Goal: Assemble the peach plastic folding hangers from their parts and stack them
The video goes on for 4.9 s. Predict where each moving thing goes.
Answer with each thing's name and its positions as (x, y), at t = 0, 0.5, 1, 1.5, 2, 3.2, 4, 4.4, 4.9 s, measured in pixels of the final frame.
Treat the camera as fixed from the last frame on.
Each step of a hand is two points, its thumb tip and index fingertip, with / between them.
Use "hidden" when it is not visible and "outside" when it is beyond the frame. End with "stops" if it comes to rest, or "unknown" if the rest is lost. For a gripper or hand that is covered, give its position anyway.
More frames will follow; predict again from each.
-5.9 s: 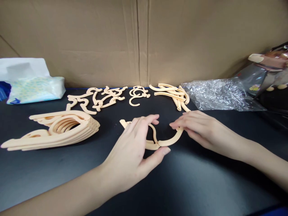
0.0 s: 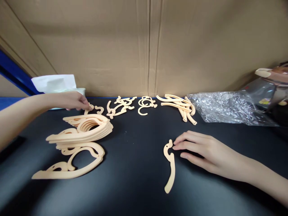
peach notched hanger end piece: (88, 109) (86, 109) (120, 115) (149, 158) (145, 159) (145, 159) (146, 166) (148, 174) (148, 176)
peach hanger hook: (142, 109) (142, 109) (142, 109) (142, 109) (143, 109) (150, 134) (156, 142) (162, 150) (156, 152)
left hand: (100, 103)/(86, 111) (99, 108)/(87, 111) (123, 113)/(120, 113) (151, 156)/(152, 156) (151, 131)/(147, 116) (153, 156)/(156, 144) (153, 170)/(161, 148) (157, 181)/(167, 156) (144, 150)/(154, 141)
right hand: (184, 155)/(173, 153) (185, 156)/(174, 153) (185, 155)/(174, 153) (180, 169)/(165, 159) (182, 163)/(168, 156) (176, 107)/(171, 98) (173, 107)/(169, 106) (164, 126)/(161, 121) (171, 125)/(167, 127)

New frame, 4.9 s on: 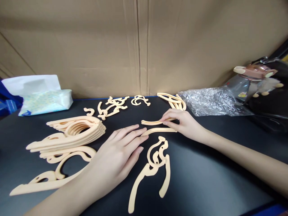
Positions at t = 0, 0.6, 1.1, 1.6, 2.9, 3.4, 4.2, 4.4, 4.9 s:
peach hanger hook: (152, 149) (152, 149) (151, 146) (150, 144) (147, 142) (132, 176) (132, 172) (144, 149) (149, 141)
peach curved hanger arm: (158, 130) (158, 134) (147, 135) (150, 133) stops
left hand: (139, 148)/(149, 138) (140, 149)/(147, 142) (145, 159)/(149, 161) (143, 156)/(149, 156) (137, 153)/(145, 154) (139, 152)/(149, 153) (129, 157)/(129, 166) (130, 148)/(132, 156) (131, 145)/(146, 136)
right hand: (164, 121)/(161, 123) (164, 125)/(156, 125) (160, 135)/(155, 137) (159, 138)/(154, 138) (158, 147)/(155, 139) (159, 143)/(159, 144) (159, 141)/(160, 146) (160, 141)/(160, 146) (153, 161)/(157, 164)

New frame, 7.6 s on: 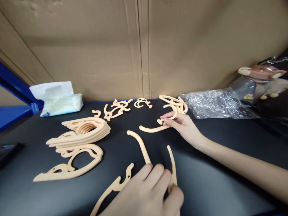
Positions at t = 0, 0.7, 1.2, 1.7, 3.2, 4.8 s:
peach notched hanger end piece: (173, 175) (174, 161) (173, 169) stops
peach notched hanger end piece: (115, 187) (115, 187) (115, 187) (115, 187) hidden (150, 160)
peach hanger hook: (172, 113) (172, 113) (168, 113) (163, 119) (160, 122) (160, 121)
peach curved hanger arm: (142, 146) (142, 146) (143, 151) (137, 157) hidden hidden
left hand: (177, 198)/(172, 189) (169, 176)/(171, 169) (145, 138)/(133, 132) (143, 141)/(139, 137) unknown
right hand: (163, 119)/(161, 119) (164, 118)/(166, 119) (164, 120)/(163, 120) (161, 126)/(156, 129) (159, 129)/(156, 133) (158, 128)/(156, 133)

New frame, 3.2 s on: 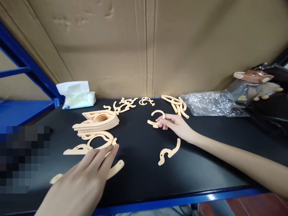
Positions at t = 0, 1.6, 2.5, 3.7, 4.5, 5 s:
peach curved hanger arm: hidden hidden (114, 128) (141, 127) stops
right hand: (160, 119)/(157, 124) (159, 119)/(157, 124) (160, 118)/(157, 123) (163, 115)/(163, 105) (161, 119)/(158, 108) (159, 121)/(156, 119)

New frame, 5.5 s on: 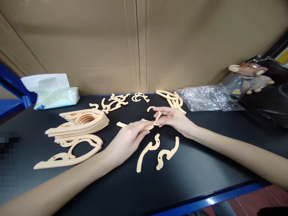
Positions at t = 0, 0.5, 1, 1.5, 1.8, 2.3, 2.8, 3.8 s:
peach hanger hook: (158, 113) (156, 115) (156, 116) (159, 117) (162, 117) (162, 118) (161, 117) (132, 105)
peach curved hanger arm: (135, 127) (136, 127) (136, 127) (134, 128) (133, 128) (134, 129) (131, 129) (127, 145)
left hand: (149, 130)/(156, 125) (148, 130)/(157, 124) (148, 131)/(158, 125) (149, 134)/(156, 131) (149, 134)/(155, 132) (149, 134)/(155, 133) (149, 131)/(155, 128) (143, 119)/(140, 120)
right hand: (156, 123)/(152, 110) (155, 122)/(151, 113) (154, 124)/(151, 114) (153, 128)/(150, 117) (152, 130)/(150, 123) (153, 133)/(148, 124) (153, 130)/(146, 118) (153, 125)/(154, 123)

